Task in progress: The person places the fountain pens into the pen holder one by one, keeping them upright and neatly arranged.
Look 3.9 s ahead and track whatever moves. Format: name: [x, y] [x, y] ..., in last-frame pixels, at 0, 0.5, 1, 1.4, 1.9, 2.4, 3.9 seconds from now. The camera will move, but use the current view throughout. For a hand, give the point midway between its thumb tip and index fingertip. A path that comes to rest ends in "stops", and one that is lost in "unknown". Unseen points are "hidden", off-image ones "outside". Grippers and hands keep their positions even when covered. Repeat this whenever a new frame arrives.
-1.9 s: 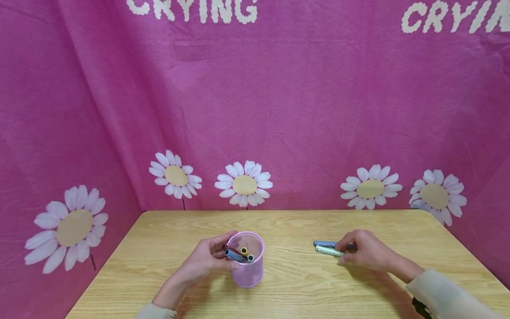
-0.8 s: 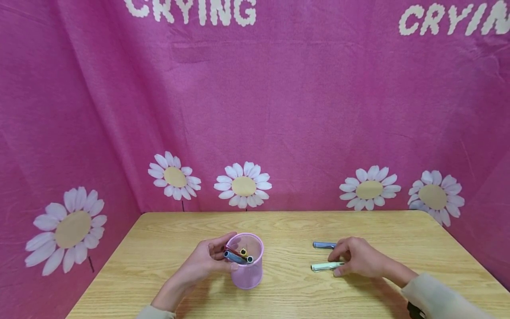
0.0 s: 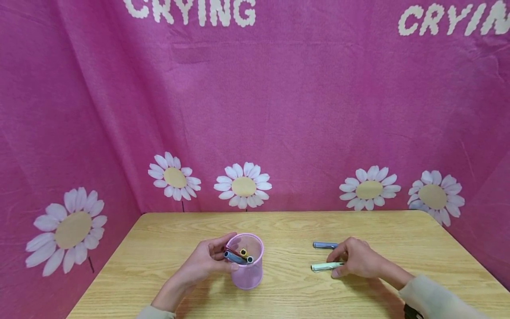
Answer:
pale green fountain pen: [336, 265] [336, 268] [334, 267] [330, 263] [323, 260] [317, 255] [283, 235]
right hand: [328, 266] [328, 267] [326, 268] [323, 262] [317, 258] [311, 252] [280, 231]

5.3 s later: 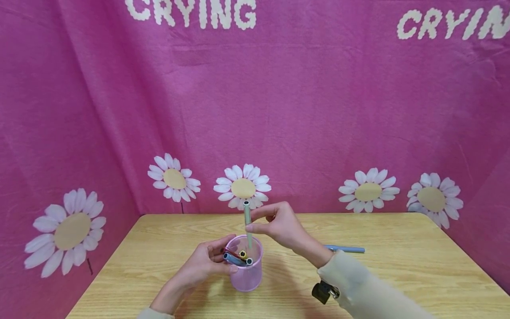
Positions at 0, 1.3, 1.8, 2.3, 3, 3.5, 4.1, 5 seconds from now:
pale green fountain pen: [249, 225] [238, 234] [231, 249] stops
right hand: [249, 221] [239, 232] [240, 231] [263, 229] [309, 237] [329, 244] [332, 246] [327, 250]

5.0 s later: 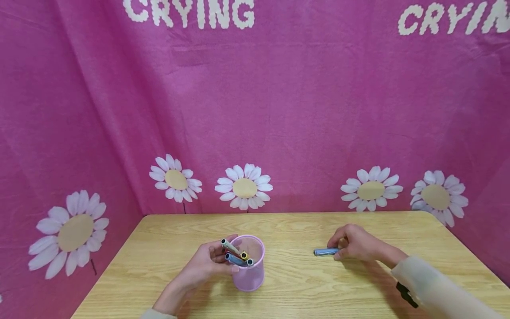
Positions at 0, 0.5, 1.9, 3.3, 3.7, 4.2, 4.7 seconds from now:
blue fountain pen: [336, 252] [334, 255] [333, 255] [326, 252] [322, 253] [316, 253] [310, 253]
right hand: [329, 250] [327, 253] [326, 254] [320, 248] [316, 248] [311, 246] [306, 247]

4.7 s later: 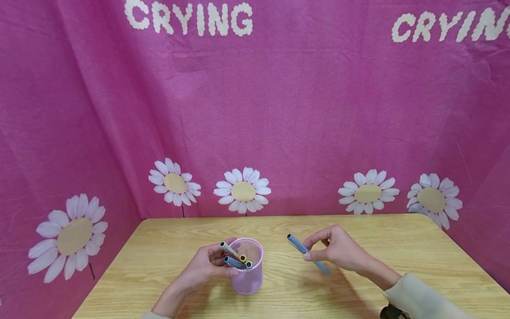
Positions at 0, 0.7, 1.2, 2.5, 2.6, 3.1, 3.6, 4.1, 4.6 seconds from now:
blue fountain pen: [308, 254] [297, 250] [282, 240] [252, 228] [250, 228] [248, 231] [247, 234] [247, 237] [247, 240]
right hand: [304, 249] [293, 245] [280, 236] [252, 222] [251, 223] [249, 225] [248, 229] [247, 232] [248, 235]

